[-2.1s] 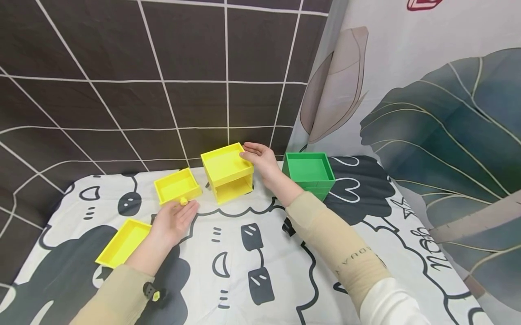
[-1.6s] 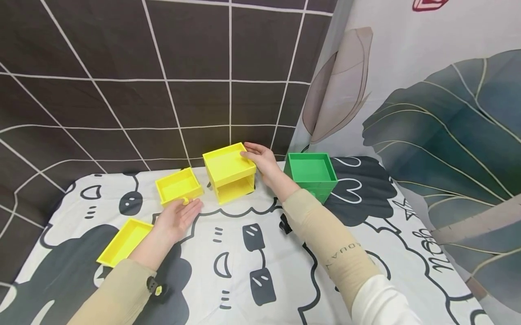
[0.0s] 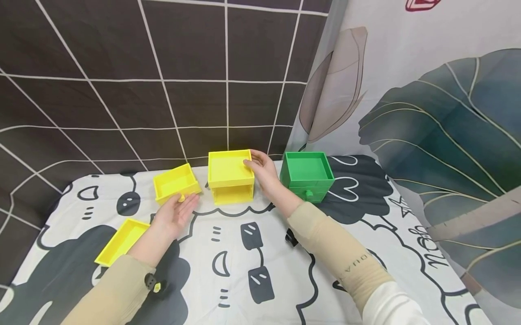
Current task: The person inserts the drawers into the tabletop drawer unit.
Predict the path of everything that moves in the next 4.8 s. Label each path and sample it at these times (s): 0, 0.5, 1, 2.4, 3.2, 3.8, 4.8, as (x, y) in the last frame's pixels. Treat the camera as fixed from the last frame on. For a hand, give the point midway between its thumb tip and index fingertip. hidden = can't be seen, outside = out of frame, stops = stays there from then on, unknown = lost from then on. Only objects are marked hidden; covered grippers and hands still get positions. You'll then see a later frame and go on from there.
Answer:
yellow drawer with knob: (177, 184) (176, 185) (175, 189) (188, 215) (213, 215) (223, 212) (231, 206)
left hand: (187, 194) (188, 195) (188, 202) (194, 234) (220, 235) (230, 230) (240, 223)

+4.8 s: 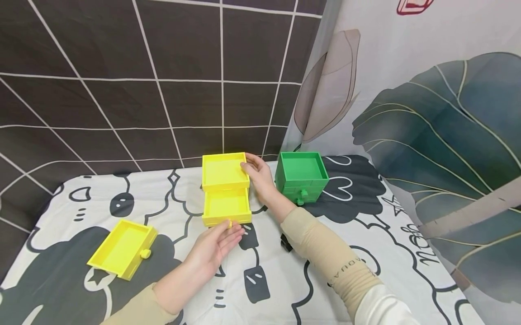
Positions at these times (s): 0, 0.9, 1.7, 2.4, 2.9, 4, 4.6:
yellow drawer with knob: (226, 206) (228, 199) (226, 190) stops
left hand: (236, 223) (238, 215) (235, 201) (235, 195) (234, 197) (225, 234) (208, 243)

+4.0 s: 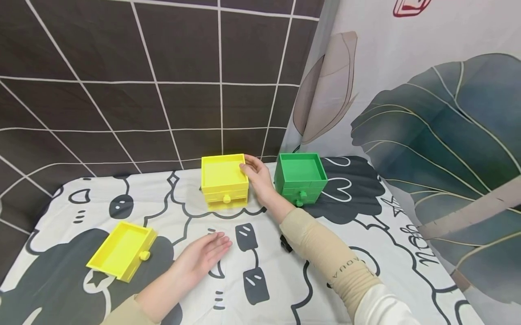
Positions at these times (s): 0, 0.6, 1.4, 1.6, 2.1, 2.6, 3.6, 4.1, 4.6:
yellow drawer with knob: (122, 251) (122, 251) (122, 251) (122, 251) (122, 251) (122, 251) (125, 248) (139, 242) (160, 237)
left hand: (224, 235) (207, 245) (178, 249) (169, 250) (156, 248) (150, 248) (149, 248) (160, 248) (176, 246)

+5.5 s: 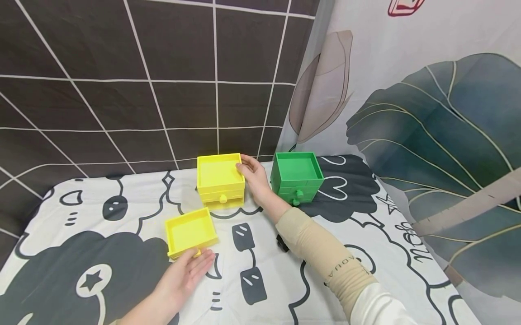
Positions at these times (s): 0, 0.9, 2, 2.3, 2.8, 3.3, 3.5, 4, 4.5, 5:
yellow drawer with knob: (191, 233) (214, 224) (224, 217) (223, 216) (224, 212) (225, 210) (225, 209) (224, 206) (223, 203) (222, 201)
left hand: (205, 249) (224, 242) (233, 235) (232, 232) (233, 227) (235, 222) (235, 221) (234, 214) (233, 209) (232, 205)

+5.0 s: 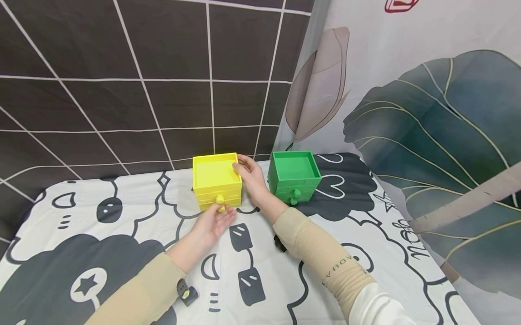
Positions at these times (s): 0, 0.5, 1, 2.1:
left hand: (228, 205) (227, 205) (227, 208) (200, 217)

